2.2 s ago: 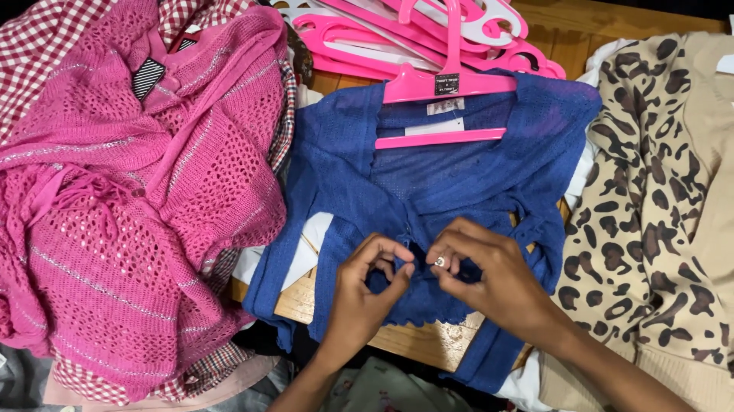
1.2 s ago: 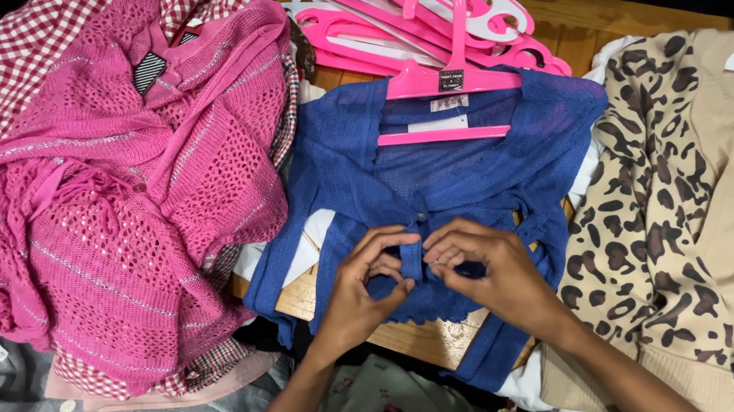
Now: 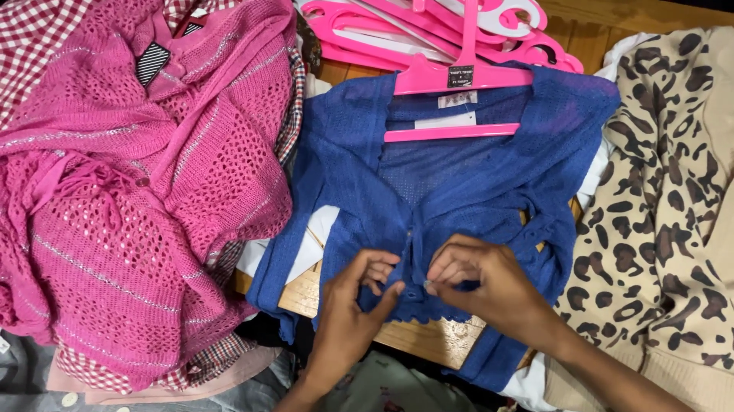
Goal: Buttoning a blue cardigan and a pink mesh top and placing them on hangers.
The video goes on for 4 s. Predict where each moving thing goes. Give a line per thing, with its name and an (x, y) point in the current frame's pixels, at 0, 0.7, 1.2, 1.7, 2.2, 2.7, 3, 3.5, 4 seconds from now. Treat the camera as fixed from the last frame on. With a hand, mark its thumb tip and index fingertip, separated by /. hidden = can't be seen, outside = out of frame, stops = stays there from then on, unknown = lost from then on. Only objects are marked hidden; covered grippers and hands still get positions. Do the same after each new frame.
left hand: (402, 283)/(397, 263) (416, 274)/(414, 266) (426, 276)/(413, 255) (432, 270)/(421, 257) (430, 253)/(419, 240) (420, 249)/(411, 229) (406, 245)/(406, 245) (411, 260)/(415, 263) (430, 255)/(423, 241)
right hand: (426, 290)/(427, 285) (428, 278)/(433, 265) (433, 268)/(431, 260) (435, 266)/(429, 255) (449, 228)/(446, 224) (463, 207)/(457, 191) (478, 244)/(484, 229) (452, 281)/(472, 288) (444, 262)/(435, 244)

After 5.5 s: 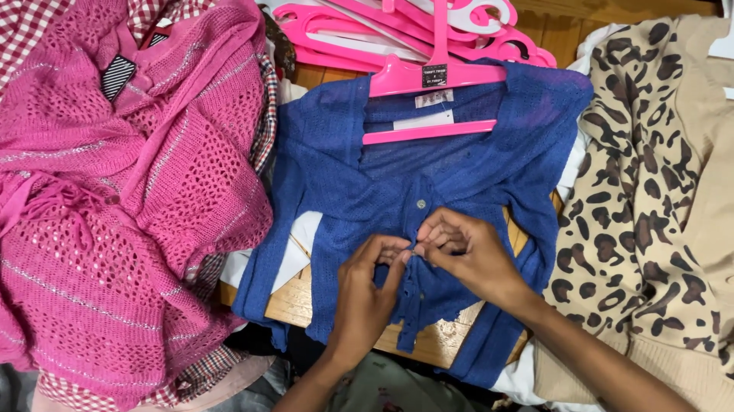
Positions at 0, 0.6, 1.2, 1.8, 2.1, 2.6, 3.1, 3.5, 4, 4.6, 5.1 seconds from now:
left hand: (408, 253)/(409, 248) (414, 257)/(412, 245) (414, 255)/(415, 244) (416, 267)/(406, 250) (383, 262)/(384, 259) (371, 272)/(395, 265) (370, 276)/(376, 257) (380, 268)/(379, 256) (388, 271)/(389, 257) (381, 281)/(398, 254) (393, 258)/(390, 249)
right hand: (418, 250)/(420, 242) (418, 242)/(419, 234) (419, 249)/(418, 231) (418, 240)/(404, 202) (417, 242)/(415, 229) (396, 272)/(399, 263) (394, 271)/(385, 257) (398, 267)/(392, 256) (394, 271)/(394, 262) (398, 262)/(403, 258) (402, 258)/(404, 248)

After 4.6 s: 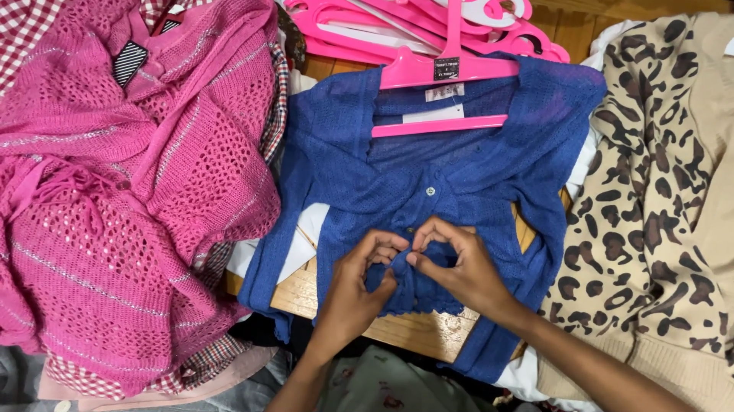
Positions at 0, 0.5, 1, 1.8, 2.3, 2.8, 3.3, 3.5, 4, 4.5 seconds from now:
left hand: (389, 274)/(407, 247) (401, 251)/(399, 241) (414, 257)/(400, 243) (418, 257)/(407, 245) (420, 275)/(404, 257) (379, 266)/(384, 247) (384, 260)/(391, 252) (392, 263)/(398, 258) (395, 267)/(401, 264) (372, 254)/(375, 255)
right hand: (407, 256)/(411, 252) (410, 251)/(412, 242) (415, 249)/(418, 242) (419, 246)/(413, 240) (419, 233)/(412, 213) (394, 270)/(396, 256) (395, 256)/(400, 254) (395, 256)/(404, 257) (399, 260)/(410, 258) (388, 272)/(402, 264)

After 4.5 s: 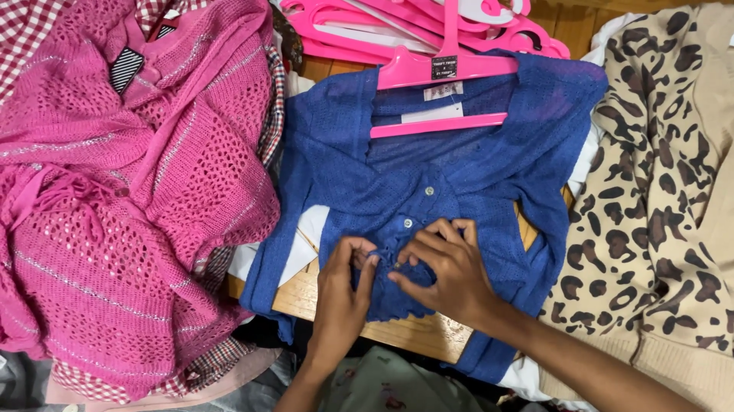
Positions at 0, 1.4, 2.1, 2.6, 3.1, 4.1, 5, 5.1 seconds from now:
left hand: (371, 256)/(374, 257) (396, 272)/(404, 254) (390, 261)/(402, 251) (398, 270)/(402, 261) (402, 269)/(399, 257) (270, 301)/(262, 278) (364, 313)/(343, 279) (360, 332)/(341, 274)
right hand: (387, 273)/(402, 266) (406, 262)/(414, 266) (403, 261)/(411, 266) (404, 259)/(406, 262) (398, 265)/(401, 257) (436, 227)/(442, 228) (434, 221)/(437, 226) (433, 220)/(436, 226)

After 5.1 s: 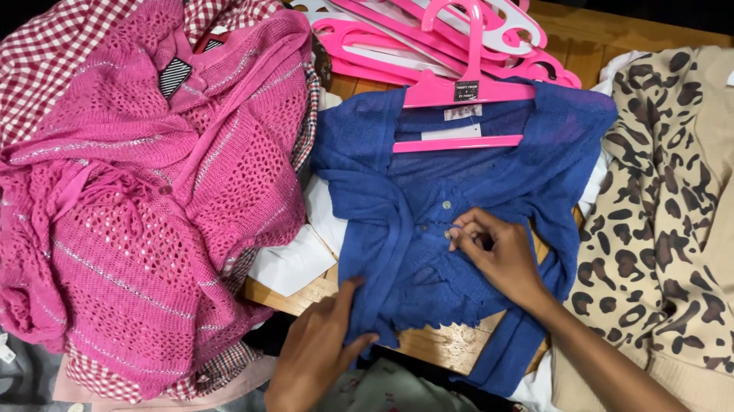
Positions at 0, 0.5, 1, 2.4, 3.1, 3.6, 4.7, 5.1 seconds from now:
blue cardigan on a pink hanger: (447, 212) (446, 212) (447, 227) (433, 258) (440, 292) (447, 281) outside outside
left hand: (377, 337)/(360, 280) (399, 277)/(398, 255) (376, 356)/(411, 297) (375, 318)/(398, 302) (378, 310)/(398, 252) (361, 278)/(358, 244) outside (702, 77)/outside
right hand: (452, 231)/(454, 237) (453, 239)/(451, 236) (469, 282)/(464, 299) (456, 330)/(449, 321) (512, 358)/(492, 281) (519, 262)/(533, 233) outside outside

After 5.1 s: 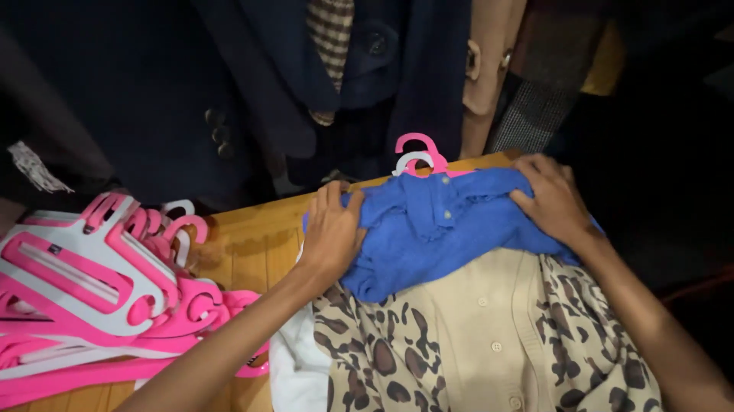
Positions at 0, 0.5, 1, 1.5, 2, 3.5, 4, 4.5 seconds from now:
blue cardigan on a pink hanger: (442, 227) (429, 215) (456, 335) (463, 362) (459, 389) (467, 387) (461, 371) (463, 389)
left hand: (358, 230)/(360, 199) (360, 215)/(365, 183) outside outside outside outside outside outside
right hand: (512, 194)/(509, 169) (530, 192)/(522, 182) (601, 407)/(571, 380) outside outside/(553, 409) outside outside outside

